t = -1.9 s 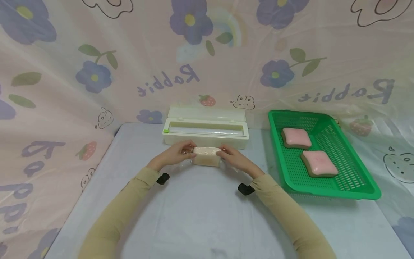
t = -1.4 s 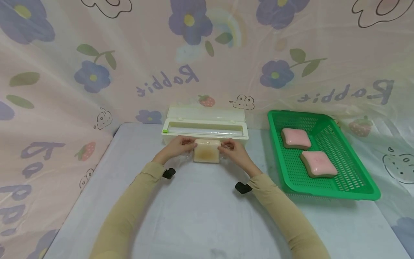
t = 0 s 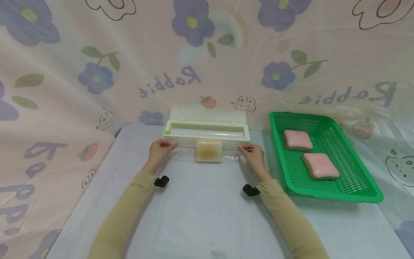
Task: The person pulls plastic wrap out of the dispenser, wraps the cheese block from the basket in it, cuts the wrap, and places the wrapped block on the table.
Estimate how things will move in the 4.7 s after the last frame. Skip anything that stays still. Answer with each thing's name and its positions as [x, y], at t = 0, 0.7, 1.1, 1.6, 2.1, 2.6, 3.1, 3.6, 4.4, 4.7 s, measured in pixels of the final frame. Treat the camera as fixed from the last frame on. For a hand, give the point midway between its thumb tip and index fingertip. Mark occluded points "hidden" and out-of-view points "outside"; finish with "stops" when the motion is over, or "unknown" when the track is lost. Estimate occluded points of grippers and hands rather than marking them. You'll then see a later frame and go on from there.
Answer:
left hand: [174, 145] [177, 145] [175, 145] [175, 145] [161, 138] [168, 130] stops
right hand: [243, 149] [240, 148] [239, 149] [241, 149] [244, 127] [190, 118] [178, 123] [170, 129] stops

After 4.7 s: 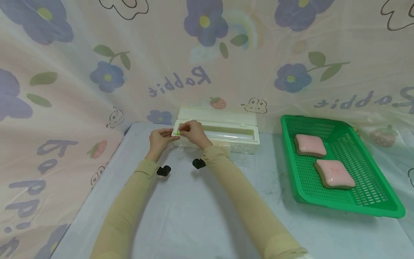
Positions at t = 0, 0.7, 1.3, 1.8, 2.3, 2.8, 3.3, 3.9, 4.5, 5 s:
small green slide cutter: [178, 132] [185, 134] [205, 136] [213, 137] [218, 137] [237, 139] [251, 140] [256, 141] stops
left hand: [177, 134] [177, 134] [177, 134] [177, 134] [176, 134] [176, 134] [176, 134] [176, 134] [171, 137] [183, 149]
right hand: [180, 131] [186, 133] [207, 135] [215, 136] [220, 137] [240, 139] [253, 141] [259, 141] [261, 136] [251, 155]

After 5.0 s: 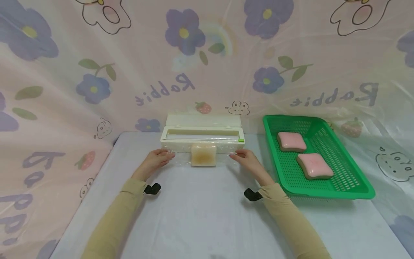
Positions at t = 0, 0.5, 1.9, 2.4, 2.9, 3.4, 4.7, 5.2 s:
cream cheese block with a browned face: [204, 155] [204, 155] [205, 173] stops
sheet of clear plastic wrap: [203, 155] [202, 155] [205, 173] [205, 173] [207, 178] [206, 183] stops
left hand: [172, 153] [177, 152] [171, 176] [193, 179] [189, 174] [193, 171] [196, 173] [196, 173]
right hand: [236, 154] [231, 152] [230, 154] [216, 152] [219, 165] [221, 181] [203, 205] [199, 209]

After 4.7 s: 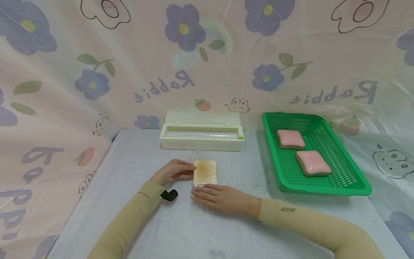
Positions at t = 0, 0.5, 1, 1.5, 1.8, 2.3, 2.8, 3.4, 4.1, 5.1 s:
right hand: [202, 202] [199, 206] [201, 205] [204, 194] [201, 186] [203, 176] [206, 171] [212, 200] [205, 200] [205, 191]

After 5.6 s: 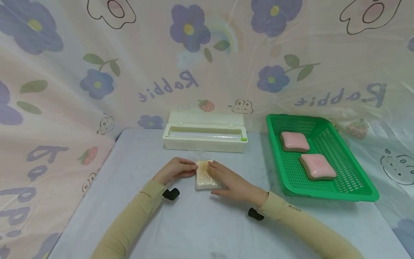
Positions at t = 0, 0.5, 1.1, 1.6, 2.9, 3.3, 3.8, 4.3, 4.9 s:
sheet of clear plastic wrap: [207, 171] [208, 171] [205, 171] [206, 172] [212, 178] [211, 178] [211, 175] stops
left hand: [197, 167] [198, 164] [197, 186] [198, 146] [194, 168] [201, 165] stops
right hand: [211, 181] [227, 179] [227, 167] [230, 181] [228, 166] [226, 185] [218, 195] [213, 198] [210, 195]

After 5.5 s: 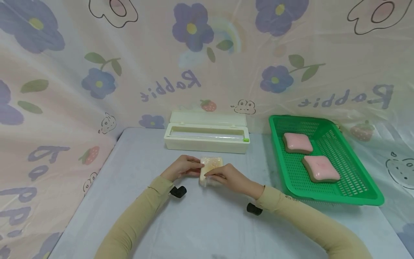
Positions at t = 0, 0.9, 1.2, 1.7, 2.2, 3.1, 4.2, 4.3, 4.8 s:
cream cheese block with a browned face: [212, 171] [212, 172] [213, 173] [213, 172] [213, 171] [212, 170] [212, 163] [209, 163] [181, 168]
sheet of clear plastic wrap: [212, 171] [212, 172] [213, 172] [213, 172] [213, 171] [212, 170] [212, 163] [209, 163] [181, 168]
left hand: [204, 166] [204, 165] [204, 166] [205, 165] [204, 164] [203, 160] [201, 161] [198, 163] [170, 167]
right hand: [209, 180] [212, 168] [214, 168] [222, 152] [212, 186] [209, 181] [220, 160] [217, 159] [197, 169]

